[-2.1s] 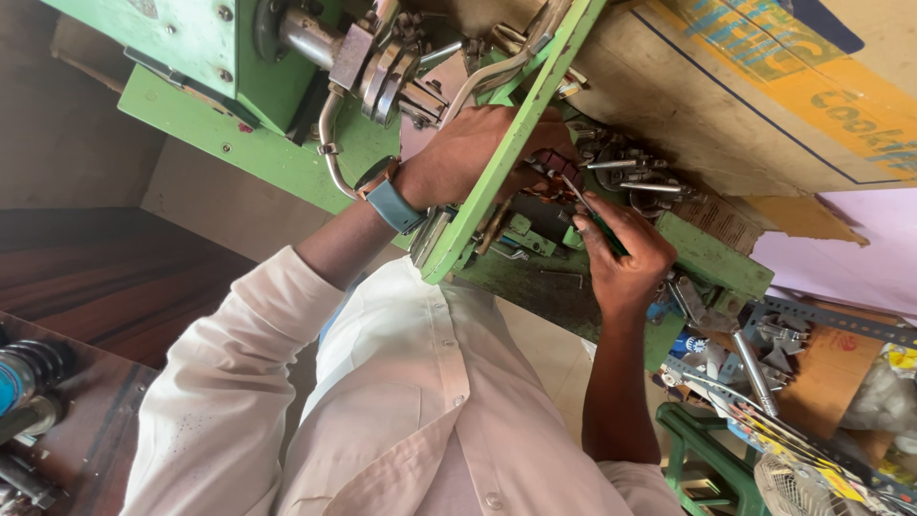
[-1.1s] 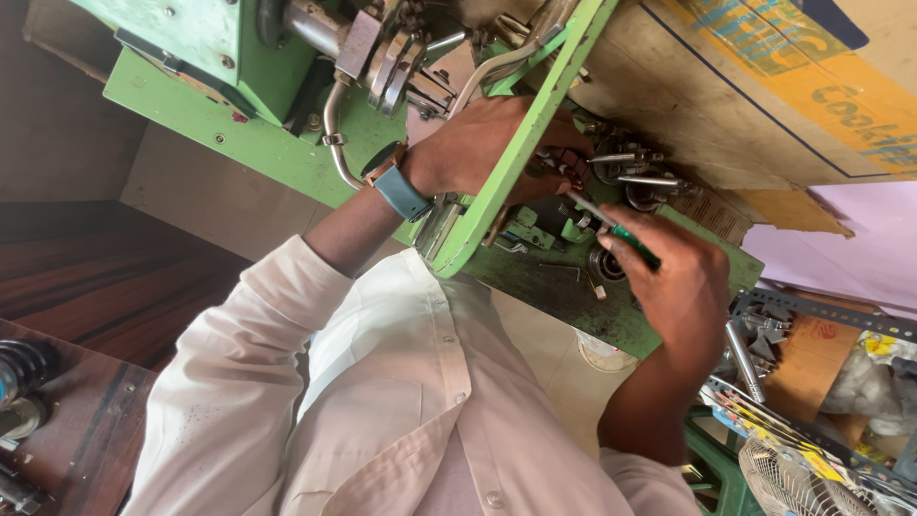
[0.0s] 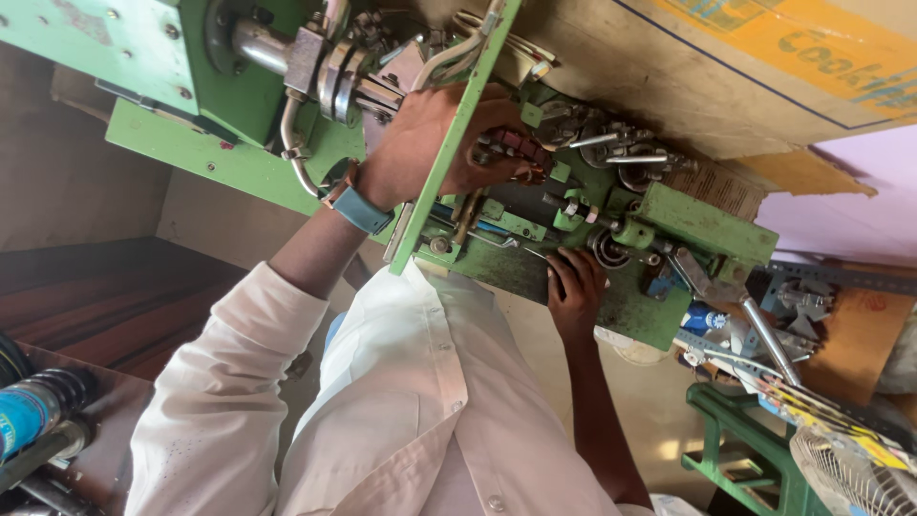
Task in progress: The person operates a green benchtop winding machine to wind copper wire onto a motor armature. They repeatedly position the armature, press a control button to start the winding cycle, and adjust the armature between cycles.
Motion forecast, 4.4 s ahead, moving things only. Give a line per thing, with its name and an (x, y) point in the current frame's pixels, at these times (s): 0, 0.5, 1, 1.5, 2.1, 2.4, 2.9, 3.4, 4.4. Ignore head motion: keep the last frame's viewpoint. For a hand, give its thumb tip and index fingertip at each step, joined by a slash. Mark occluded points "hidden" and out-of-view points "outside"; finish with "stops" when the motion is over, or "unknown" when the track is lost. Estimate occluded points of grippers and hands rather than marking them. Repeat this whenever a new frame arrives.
copper-wound motor armature: (516, 153) (513, 148) (513, 142) (567, 122) (577, 137) (560, 131) (524, 118) (506, 117) (527, 123)
steel winding head with curved arm: (308, 66) (308, 66) (308, 66) (308, 66) (308, 66) (308, 66) (308, 66) (326, 61) (355, 58)
chrome lever handle: (769, 343) (769, 343) (769, 343) (769, 343) hidden hidden hidden hidden (726, 337)
left hand: (517, 173)/(518, 132) (506, 164)/(530, 97) (301, 166)/(300, 158) (507, 138)/(512, 113) (513, 141)/(523, 116) (501, 132)/(513, 109) (452, 172)/(444, 127) (361, 135)/(401, 102) (363, 117)/(393, 90)
right hand: (551, 270)/(552, 258) (554, 204)/(569, 180) (551, 157)/(568, 130) (542, 121)/(563, 66) (551, 138)/(580, 117) (517, 131)/(542, 103) (503, 125)/(526, 95) (496, 127)/(531, 92) (714, 344)/(696, 355)

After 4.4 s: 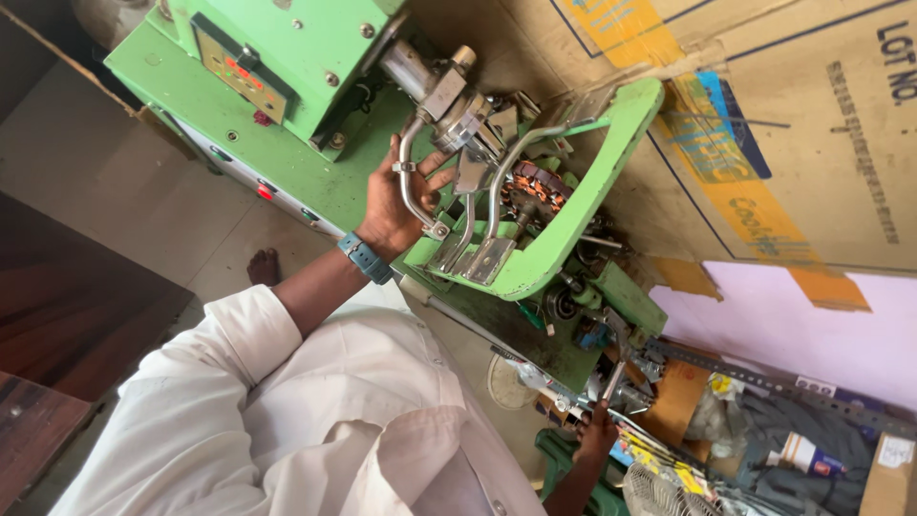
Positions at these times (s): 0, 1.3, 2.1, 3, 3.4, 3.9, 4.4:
copper-wound motor armature: (537, 191) (542, 186) (541, 185) (550, 178) (548, 175) (542, 175) (540, 174)
left hand: (396, 138)/(424, 123) (412, 106)/(419, 91) (447, 230)/(426, 222) (415, 243)/(439, 201) (275, 110)/(194, 56) (243, 138)/(219, 61) (280, 147)/(240, 73)
right hand: (605, 391)/(588, 399) (523, 184)/(535, 159) (521, 188)/(537, 157) (527, 170)/(539, 155) (524, 166)/(536, 152) stops

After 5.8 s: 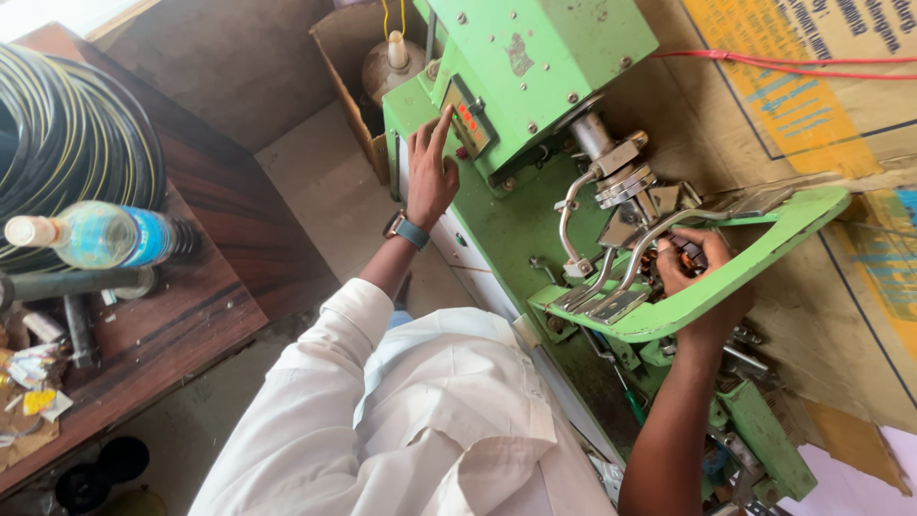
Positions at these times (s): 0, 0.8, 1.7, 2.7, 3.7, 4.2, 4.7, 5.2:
copper-wound motor armature: (682, 259) (680, 263) (681, 255) (669, 232) (657, 230) stops
left hand: (442, 168)/(449, 106) (395, 149)/(382, 144) (405, 283)/(400, 274) (427, 310)/(428, 303) (446, 320)/(457, 308) (458, 322)/(472, 303) (447, 323)/(460, 304) (449, 325)/(461, 307)
right hand: (664, 243)/(683, 234) (666, 243)/(681, 233) (672, 239)/(685, 226) (666, 224)/(675, 215) (656, 218)/(669, 213) stops

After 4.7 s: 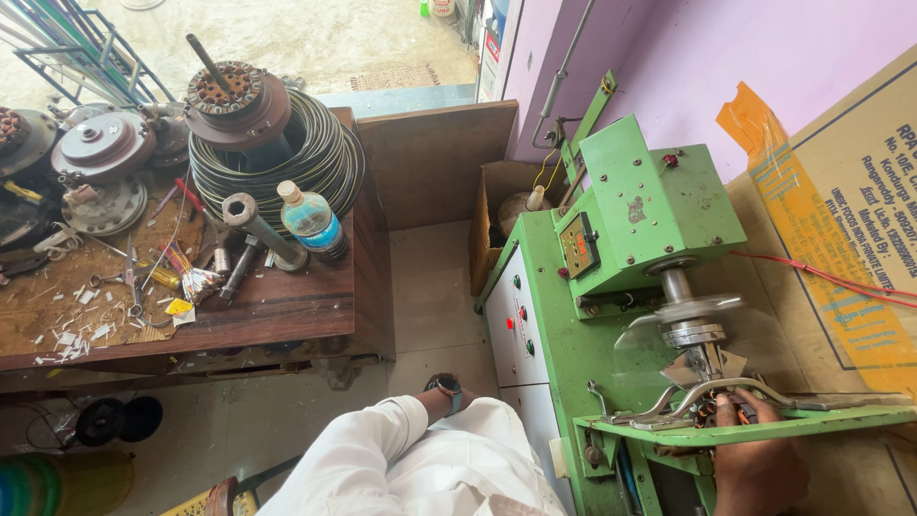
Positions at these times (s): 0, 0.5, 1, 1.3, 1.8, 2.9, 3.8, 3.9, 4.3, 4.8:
copper-wound motor armature: (725, 410) (722, 412) (724, 415) (725, 416) (730, 414) (723, 406) (720, 409) (719, 408) (724, 409) (733, 430)
left hand: (482, 427)/(499, 417) (482, 430)/(499, 421) (489, 436)/(507, 427) (491, 432)/(509, 423) (442, 394)/(457, 380) (469, 414)/(477, 407) (479, 411)/(484, 416) (480, 409)/(483, 414) (480, 411)/(485, 411) (442, 393)/(450, 386)
right hand: (721, 399)/(739, 399) (723, 402)/(739, 403) (724, 402)/(741, 404) (726, 403)/(741, 403) (727, 403)/(744, 402) (698, 395)/(719, 394) (696, 397)/(715, 395) (695, 396)/(715, 394) (694, 397)/(720, 392) outside

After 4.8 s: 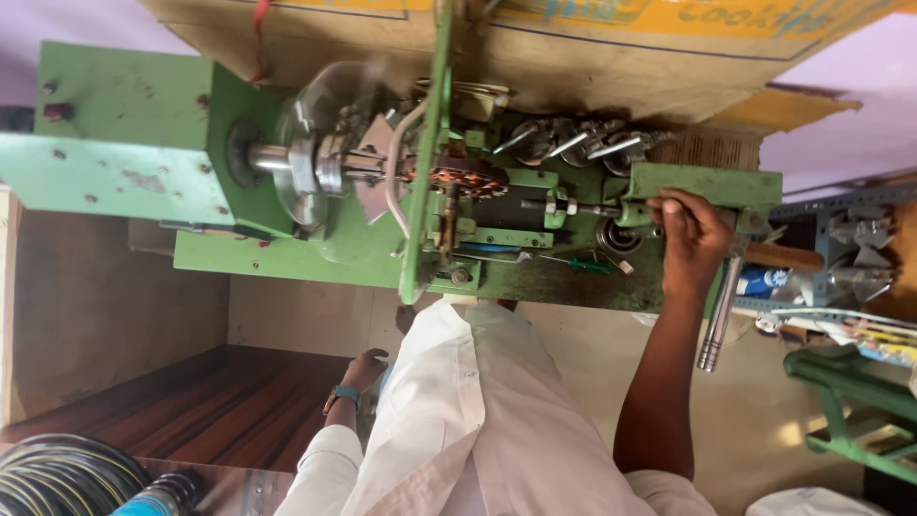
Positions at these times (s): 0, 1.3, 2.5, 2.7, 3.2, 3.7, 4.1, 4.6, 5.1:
steel winding head with curved arm: (307, 165) (307, 165) (307, 165) (307, 165) (307, 165) (319, 154) (328, 147) stops
chrome lever handle: (719, 314) (719, 314) (719, 314) (729, 285) (732, 288) (732, 296) (744, 292) (807, 277) (823, 272)
left hand: (395, 358)/(392, 346) (410, 362)/(408, 346) (203, 291)/(206, 283) (173, 293)/(181, 284) (272, 232)/(273, 230) (421, 113)/(403, 116) (418, 292)/(409, 262) (420, 301)/(419, 246) (422, 300)/(425, 247)
right hand: (668, 200)/(664, 191) (673, 206)/(665, 202) (796, 272)/(815, 267) (734, 286)/(764, 276) (721, 295)/(763, 280) (730, 294)/(749, 294) (768, 308)/(757, 328) outside/(904, 304) outside

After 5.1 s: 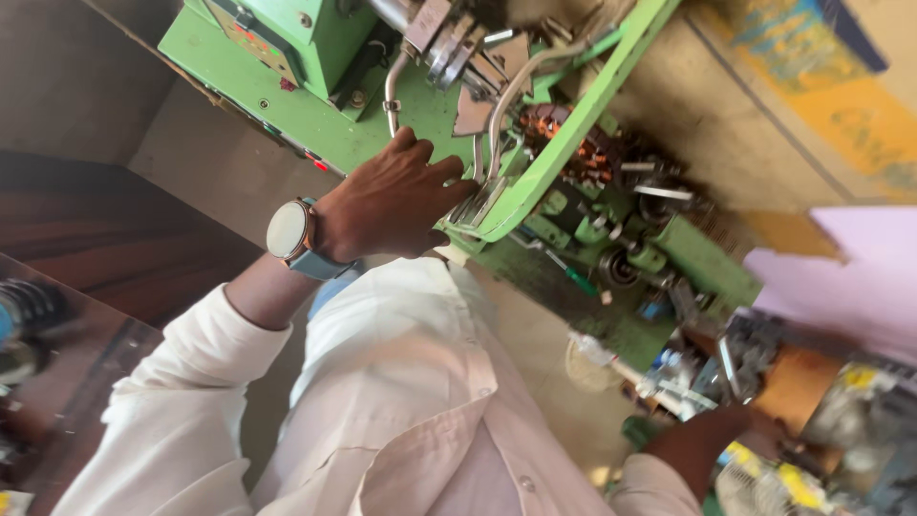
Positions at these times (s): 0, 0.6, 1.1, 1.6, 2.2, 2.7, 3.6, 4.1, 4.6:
copper-wound motor armature: (567, 142) (567, 142) (578, 150) (611, 159) (608, 162) (545, 148) (577, 142) (607, 146) (600, 140)
steel winding head with curved arm: (431, 29) (433, 22) (455, 47) (465, 51) (464, 43) (406, 32) (438, 34) stops
left hand: (439, 237)/(471, 187) (444, 207)/(487, 177) (456, 220)/(493, 190) (457, 220)/(495, 186) (465, 214)/(500, 182) (426, 221)/(459, 182) (436, 206)/(472, 147) (489, 159)/(504, 139) (558, 140)/(557, 121)
right hand: (830, 454)/(806, 433) (626, 150)/(636, 125) (577, 155)/(594, 118) (598, 178)/(626, 146) (605, 163)/(628, 129) (523, 156)/(549, 138) (581, 150)/(615, 106) (605, 148)/(644, 122) (590, 138)/(630, 105)

